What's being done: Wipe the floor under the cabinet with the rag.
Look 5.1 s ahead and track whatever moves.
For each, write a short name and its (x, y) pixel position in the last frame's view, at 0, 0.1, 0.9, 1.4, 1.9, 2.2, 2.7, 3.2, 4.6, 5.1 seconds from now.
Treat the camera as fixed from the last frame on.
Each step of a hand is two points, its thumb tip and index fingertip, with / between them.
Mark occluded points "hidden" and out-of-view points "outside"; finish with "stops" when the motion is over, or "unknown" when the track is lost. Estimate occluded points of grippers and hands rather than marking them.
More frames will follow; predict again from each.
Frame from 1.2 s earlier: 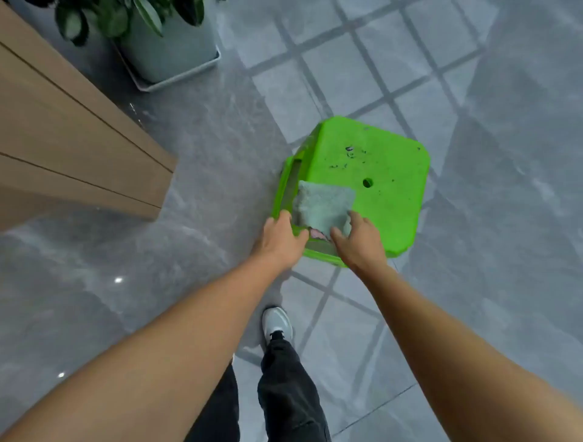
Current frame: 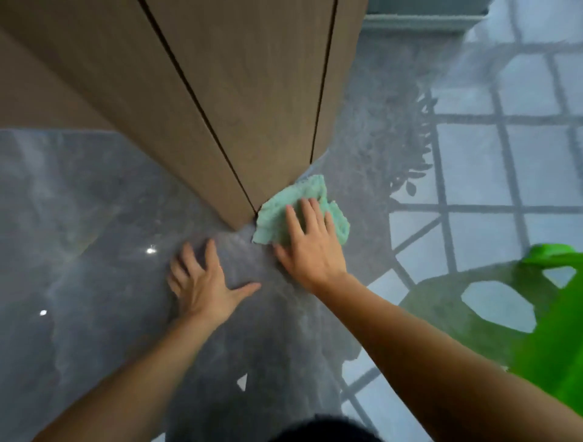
light green rag: (302, 213) (301, 214) (301, 210) (259, 247) (271, 239) (230, 264) (105, 151) (182, 240) (272, 235) (284, 227)
left hand: (264, 285)/(212, 241) (261, 299)/(200, 241) (260, 301)/(203, 240) (222, 321)/(160, 266) (214, 332)/(160, 267) (180, 331)/(120, 271) (177, 328)/(123, 273) (174, 327)/(126, 273) (186, 328)/(123, 271) (191, 318)/(130, 282)
right hand: (276, 241)/(293, 204) (260, 233)/(295, 196) (274, 256)/(285, 205) (236, 315)/(235, 250) (246, 309)/(255, 237) (207, 327)/(213, 263) (83, 199)/(98, 149) (158, 295)/(176, 236) (285, 266)/(257, 248) (228, 261)/(260, 218)

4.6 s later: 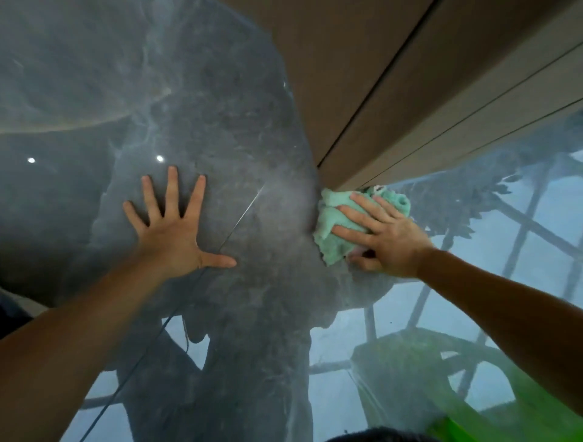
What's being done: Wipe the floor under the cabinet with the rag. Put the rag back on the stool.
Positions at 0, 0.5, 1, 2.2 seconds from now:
light green rag: (353, 221) (379, 221) (320, 332) hidden
left hand: (240, 264)/(202, 174) (248, 256)/(200, 187) (355, 314)/(359, 311) unknown
right hand: (349, 256)/(331, 225) (313, 223)/(353, 198) (366, 321)/(393, 258) unknown

